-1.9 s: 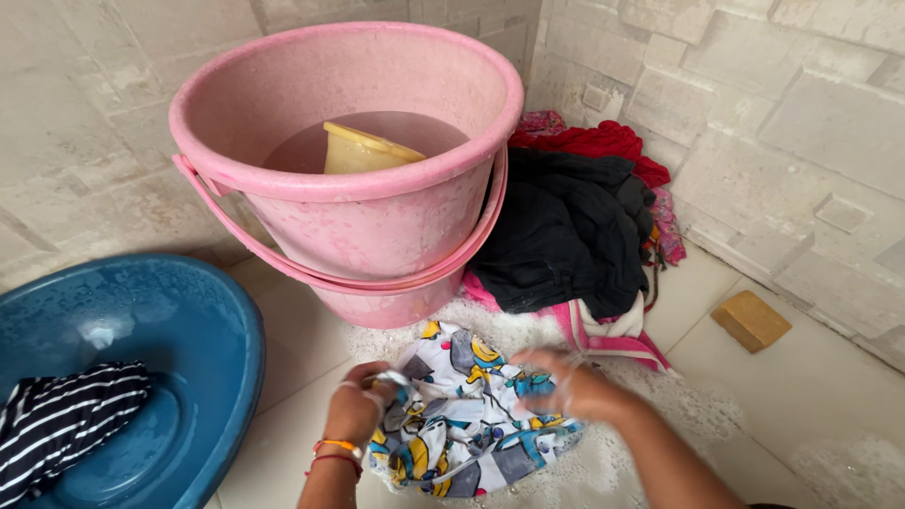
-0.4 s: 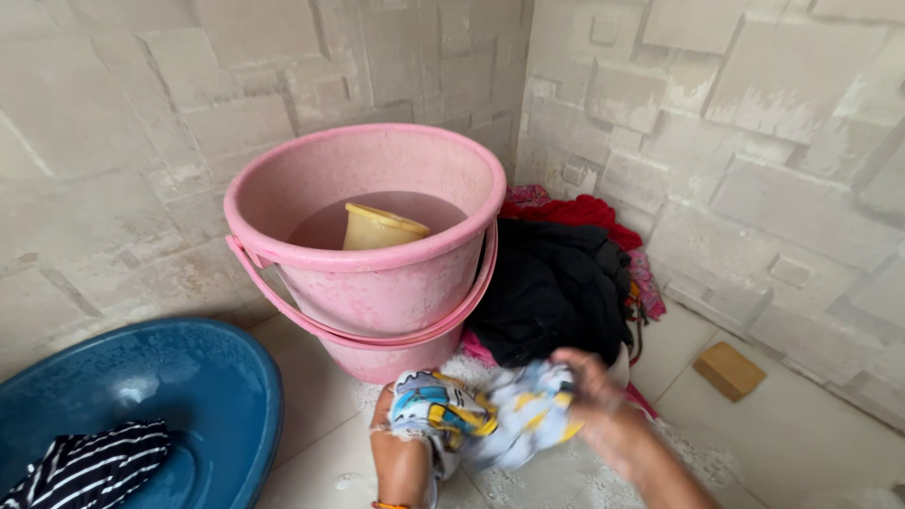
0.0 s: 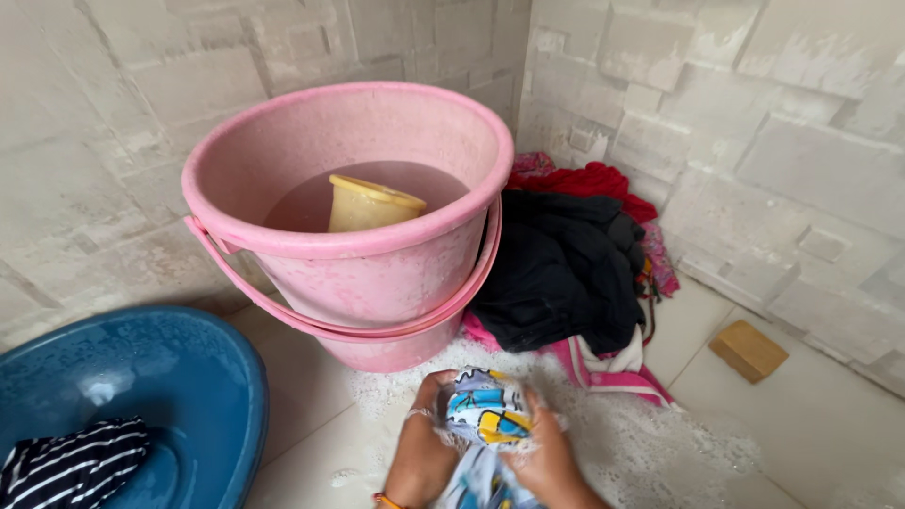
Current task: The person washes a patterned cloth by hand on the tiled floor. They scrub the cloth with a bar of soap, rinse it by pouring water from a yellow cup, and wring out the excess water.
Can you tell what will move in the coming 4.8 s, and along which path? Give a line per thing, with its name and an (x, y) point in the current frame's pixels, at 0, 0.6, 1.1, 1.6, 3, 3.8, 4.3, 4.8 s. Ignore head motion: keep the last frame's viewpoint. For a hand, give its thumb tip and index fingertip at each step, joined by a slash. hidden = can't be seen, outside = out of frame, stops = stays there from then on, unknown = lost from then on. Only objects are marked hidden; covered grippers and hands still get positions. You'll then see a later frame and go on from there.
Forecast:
white cloth with colorful cartoon pattern: (485, 428) (480, 428) (482, 435) (499, 397) (480, 428) (457, 474) (481, 461) (514, 402)
left hand: (480, 425)/(469, 384) (453, 408)/(445, 383) (455, 392)/(472, 389) (447, 389)/(468, 383) (433, 402)/(446, 394) (439, 398)/(460, 400) (453, 410)/(477, 410) (510, 428)/(491, 403)
right hand: (489, 449)/(517, 384) (485, 440)/(484, 420) (484, 444)/(481, 424) (493, 415)/(492, 396) (514, 393)/(494, 406) (464, 473)/(461, 429) (463, 437)/(472, 414) (526, 413)/(494, 408)

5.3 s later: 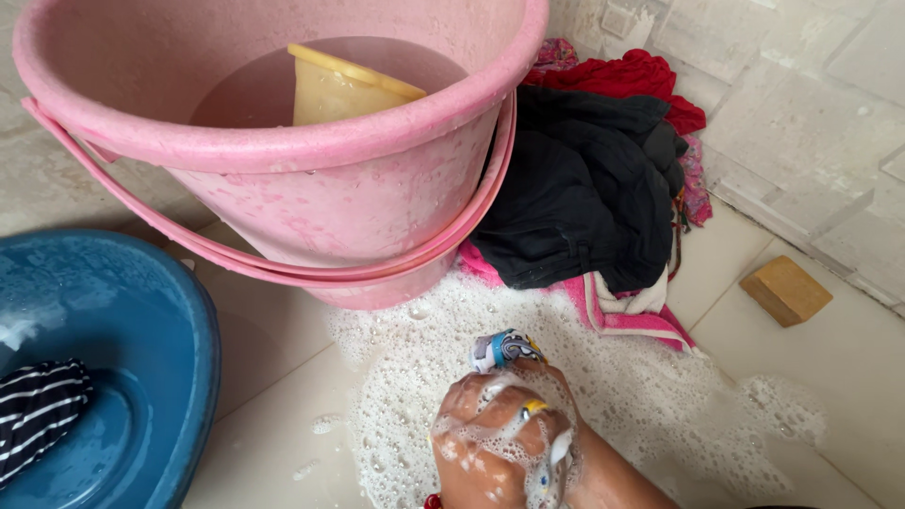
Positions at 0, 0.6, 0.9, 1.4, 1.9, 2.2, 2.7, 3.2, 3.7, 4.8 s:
white cloth with colorful cartoon pattern: (512, 365) (497, 354) (486, 363) (485, 384) (501, 356) (456, 367) (426, 395) (352, 372) (341, 376) (423, 365)
yellow plastic cup: (351, 89) (351, 89) (351, 89) (351, 89) (351, 89) (351, 89) (351, 89) (351, 89) (304, 90) (311, 102)
left hand: (549, 424)/(532, 394) (462, 347)/(422, 333) (428, 339)/(463, 328) (437, 370)/(446, 364) (465, 367)/(450, 336) (494, 410)/(457, 338) (402, 380)/(364, 297) (271, 252)/(239, 132) (327, 278)/(347, 242) (325, 335)/(334, 346)
right hand: (523, 358)/(488, 362) (515, 346)/(513, 323) (509, 356)/(508, 327) (513, 365)/(530, 350) (499, 345)/(505, 346) (477, 366)/(493, 337) (414, 355)/(430, 284) (369, 139)/(332, 24) (304, 107)/outside (323, 96)/(336, 61)

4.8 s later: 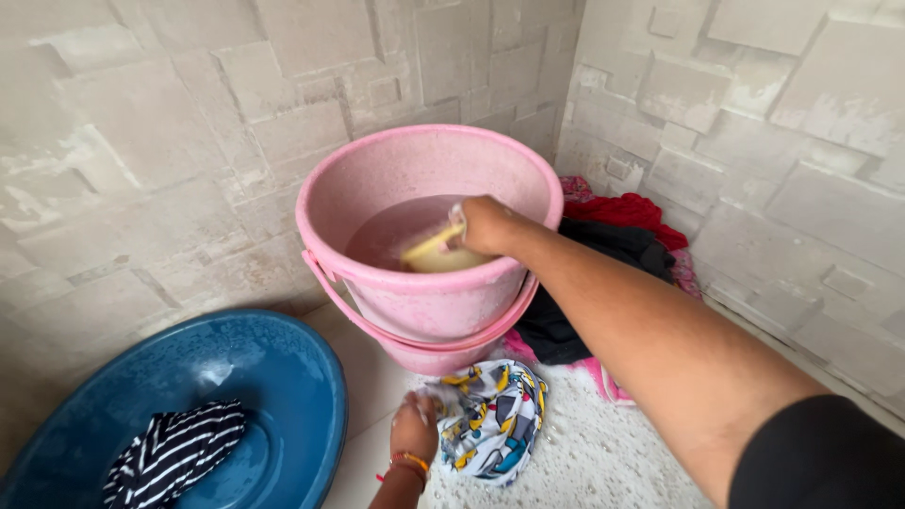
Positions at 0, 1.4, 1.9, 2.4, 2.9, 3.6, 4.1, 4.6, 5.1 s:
white cloth with colorful cartoon pattern: (491, 420) (510, 435) (523, 438) (505, 398) (548, 293) (514, 387) (514, 410) (515, 397) (499, 392)
yellow plastic cup: (445, 252) (619, 391) (624, 425) stops
left hand: (425, 391)/(427, 401) (485, 367)/(480, 365) (554, 370)/(545, 358) (481, 292)/(482, 300) (532, 370)/(519, 350) (502, 367)/(512, 349) (476, 389)/(503, 404) (475, 367)/(480, 366) (429, 365)/(446, 364)
right hand: (451, 248)/(457, 227) (613, 399)/(637, 364) (535, 388)/(535, 360) (549, 346)/(544, 303) (588, 265)/(574, 242) (506, 434)/(514, 411) (537, 414)/(535, 376) (551, 380)/(532, 373) (559, 412)/(513, 384)

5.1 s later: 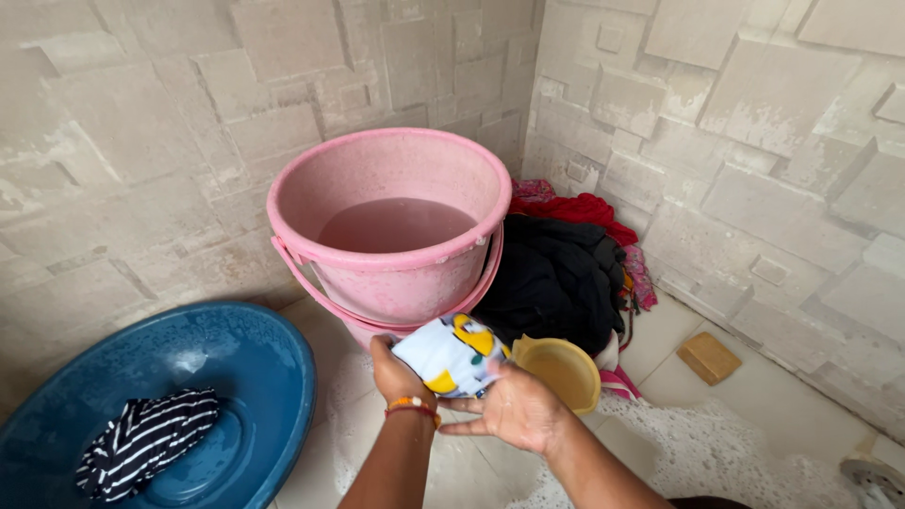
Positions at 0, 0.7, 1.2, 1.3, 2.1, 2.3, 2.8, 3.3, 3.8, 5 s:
white cloth with colorful cartoon pattern: (452, 356) (442, 380) (481, 331) (490, 333) (452, 351) (438, 397) (459, 404) (465, 409) (453, 427) (494, 436)
yellow plastic cup: (560, 376) (560, 376) (560, 376) (560, 376) (560, 376) (555, 380) (569, 328) (556, 300) (542, 294) (554, 315)
left hand: (390, 337)/(407, 337) (437, 324)/(461, 335) (455, 309)/(437, 302) (467, 301)/(460, 294) (441, 340)/(430, 331) (434, 338)/(425, 324) (448, 347)/(442, 336) (450, 343)/(446, 337) (461, 349)/(450, 347) (512, 352)/(508, 341)
right hand: (499, 366)/(461, 346) (448, 391)/(433, 371) (495, 304)/(491, 308) (497, 307)/(491, 310) (522, 336)/(531, 323) (567, 375)/(583, 354) (571, 305)/(575, 283) (523, 266)/(516, 235) (507, 273)/(493, 233) (548, 370)/(523, 375)

